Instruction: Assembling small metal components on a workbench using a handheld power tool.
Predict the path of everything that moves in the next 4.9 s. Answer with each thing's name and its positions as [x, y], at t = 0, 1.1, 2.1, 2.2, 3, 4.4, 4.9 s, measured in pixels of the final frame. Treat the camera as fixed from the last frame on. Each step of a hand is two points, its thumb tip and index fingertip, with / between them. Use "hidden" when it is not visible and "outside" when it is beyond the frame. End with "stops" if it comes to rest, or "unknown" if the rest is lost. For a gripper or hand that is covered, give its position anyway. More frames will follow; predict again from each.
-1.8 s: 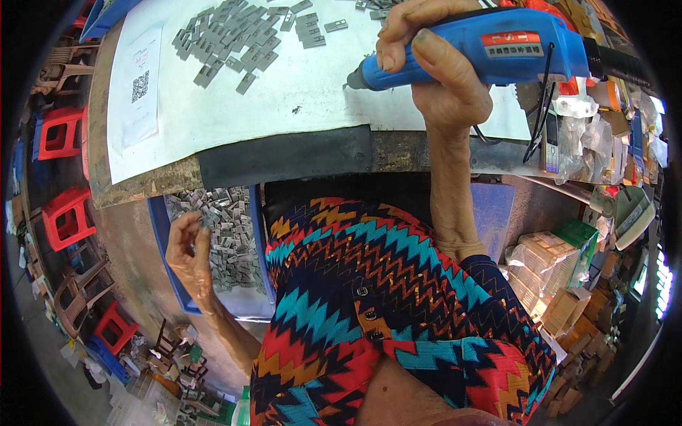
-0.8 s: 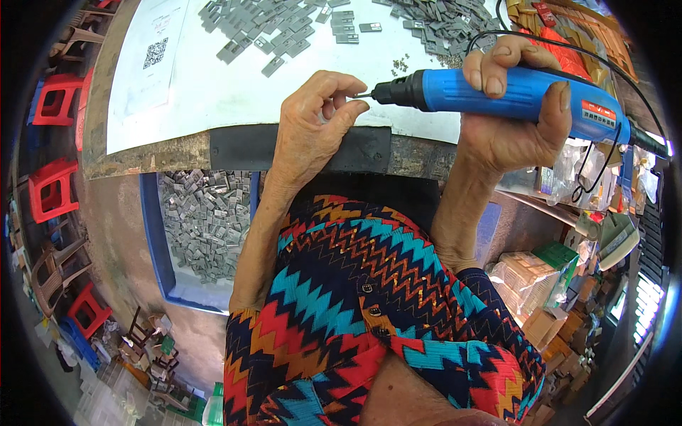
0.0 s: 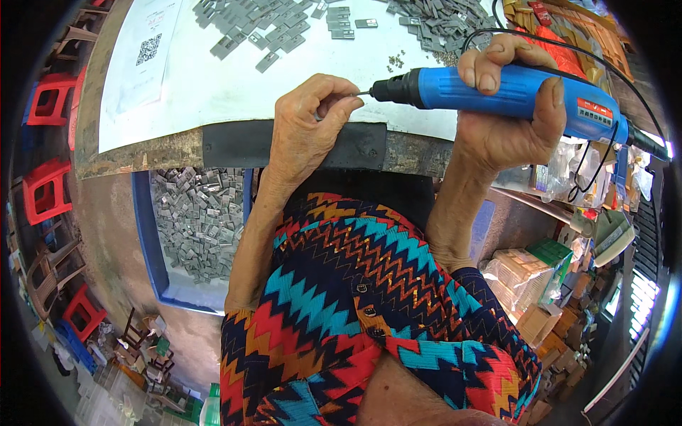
blue electric screwdriver: [503, 93] [509, 96] [460, 26] [458, 25] [434, 14] [440, 15] [477, 55]
small gray rectangular plate: [266, 62] [269, 61] [340, 70] [340, 69] [341, 69] [334, 73] [333, 72]
left hand: [357, 104]/[355, 95] [269, 67]/[263, 57] [333, 73]/[333, 62] stops
right hand: [564, 105]/[536, 52] [551, 99]/[539, 54] outside outside outside [347, 24]/outside [401, 43]/[428, 13]

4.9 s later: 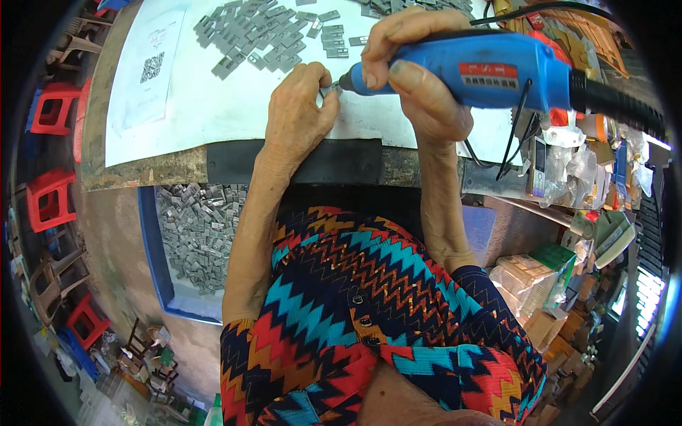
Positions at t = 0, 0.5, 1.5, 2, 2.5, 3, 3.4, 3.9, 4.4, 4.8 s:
blue electric screwdriver: [458, 72] [485, 110] [510, 94] [504, 94] [501, 93] [501, 95] [502, 95] [510, 98] stops
left hand: [332, 91]/[325, 83] [326, 83]/[323, 80] [199, 232]/[198, 228] [299, 155]/[303, 137] [373, 97]/[370, 85] [374, 96]/[369, 87] [374, 96]/[370, 87] [368, 89]/[369, 85] [366, 81]/[375, 88] [368, 81]/[378, 91]
right hand: [386, 66]/[411, 34] [413, 109]/[417, 51] [488, 82]/[477, 50] [510, 81]/[495, 47] [538, 94]/[514, 52] [541, 95]/[517, 55] [545, 99]/[521, 56] [558, 107]/[537, 60] [562, 109]/[541, 60] [563, 109]/[543, 59]

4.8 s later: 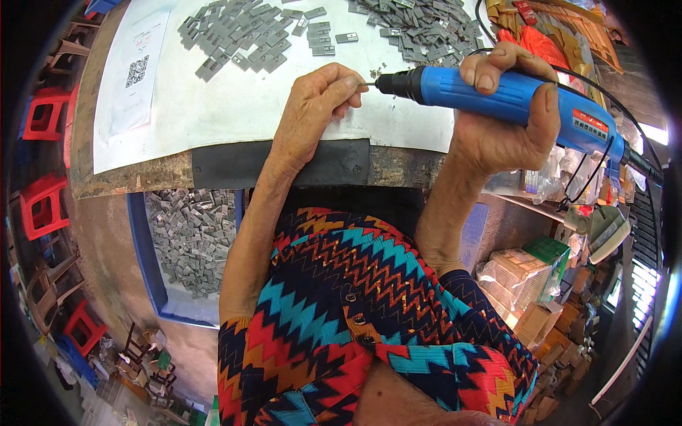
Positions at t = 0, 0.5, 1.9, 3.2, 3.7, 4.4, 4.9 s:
blue electric screwdriver: [505, 97] [519, 105] [518, 110] [474, 71] [426, 41] [409, 33] [404, 27]
small gray rectangular plate: [324, 51] [324, 51] [325, 70] [325, 89] stops
left hand: [353, 79]/[364, 89] [360, 82]/[369, 77] [305, 86]/[324, 59] [320, 92]/[322, 81] stops
right hand: [558, 107]/[537, 55] [559, 112]/[552, 74] [547, 112]/[539, 77] [493, 55]/[465, 19] [412, 10]/outside [387, 3]/outside [364, 4]/outside

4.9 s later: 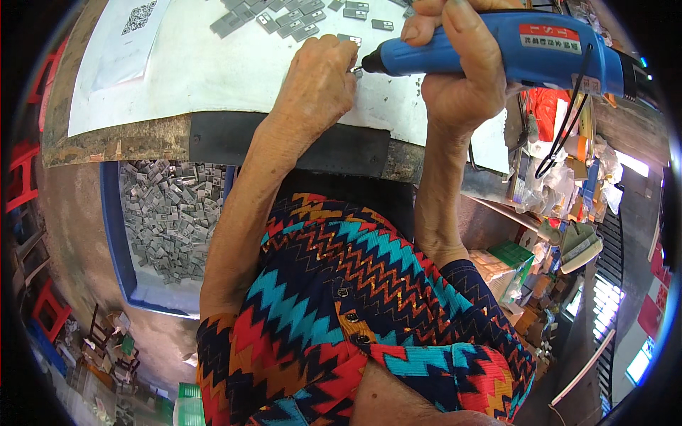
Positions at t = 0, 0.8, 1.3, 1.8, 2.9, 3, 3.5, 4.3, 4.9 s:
blue electric screwdriver: [492, 46] [491, 35] [509, 66] [534, 110] [541, 130] [540, 132] [531, 128] [519, 122] [523, 127]
small gray rectangular plate: [356, 72] [353, 74] [340, 72] hidden hidden hidden hidden hidden hidden
left hand: [349, 74]/[346, 64] [343, 77]/[353, 51] [350, 78]/[346, 66] [350, 82]/[349, 74] [350, 82]/[351, 74] [351, 80]/[351, 72] [349, 77]/[348, 69] [350, 73]/[350, 65] [340, 63]/[339, 55]
right hand: [468, 11]/outside [413, 12]/outside [468, 60]/[458, 16] [528, 116]/[527, 69] [553, 143]/[547, 101] [557, 146]/[549, 107] [558, 139]/[544, 104] [551, 130]/[534, 97] [552, 130]/[538, 100]

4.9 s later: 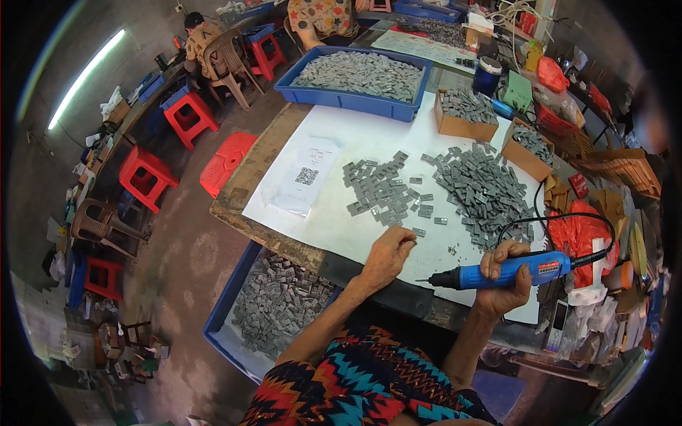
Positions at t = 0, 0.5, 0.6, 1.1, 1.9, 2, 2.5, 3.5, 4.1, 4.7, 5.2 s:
blue electric screwdriver: [504, 273] [514, 269] [512, 273] [524, 274] [512, 269] [511, 269] [508, 268] [511, 274] [513, 278] stops
left hand: [411, 245]/[411, 240] [305, 289]/[306, 284] [291, 296]/[292, 291] [282, 289]/[285, 283] [341, 294]/[348, 290] [348, 298]/[354, 293] [363, 299]/[370, 294] [435, 274]/[437, 266] stops
right hand: [526, 267]/[516, 251] [525, 268]/[519, 251] [521, 271]/[518, 254] [536, 270]/[530, 250] [504, 255]/[508, 248] [502, 255]/[506, 246] [499, 254]/[503, 243] unknown

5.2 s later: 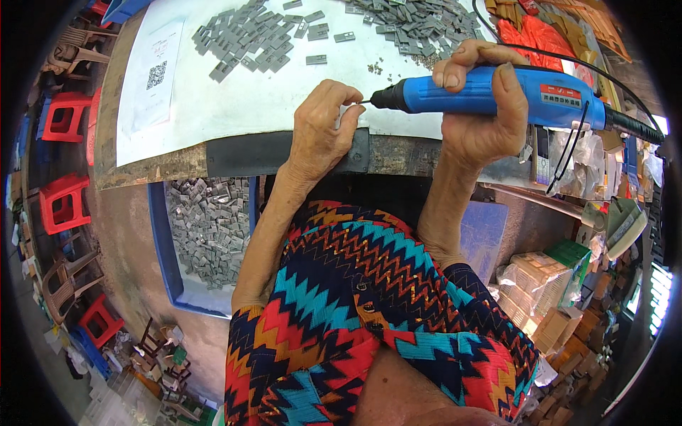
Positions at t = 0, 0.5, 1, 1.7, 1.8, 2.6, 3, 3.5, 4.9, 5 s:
blue electric screwdriver: [493, 93] [501, 94] [502, 91] [460, 47] [454, 40] [408, 21] [405, 21] stops
small gray rectangular plate: [315, 60] [315, 60] [331, 71] [339, 90] stops
left hand: [358, 109]/[356, 100] [322, 73]/[326, 55] [328, 75]/[330, 64] [348, 98]/[345, 81] [343, 97]/[341, 80] [341, 94]/[336, 84] [342, 93]/[338, 85] [341, 92]/[335, 84] stops
right hand: [497, 74]/[495, 50] [523, 87]/[501, 49] [519, 80]/[499, 43] [467, 25]/[440, 2] [455, 17]/outside outside outside [356, 0]/outside [340, 16]/[350, 11] [334, 21]/[344, 16]

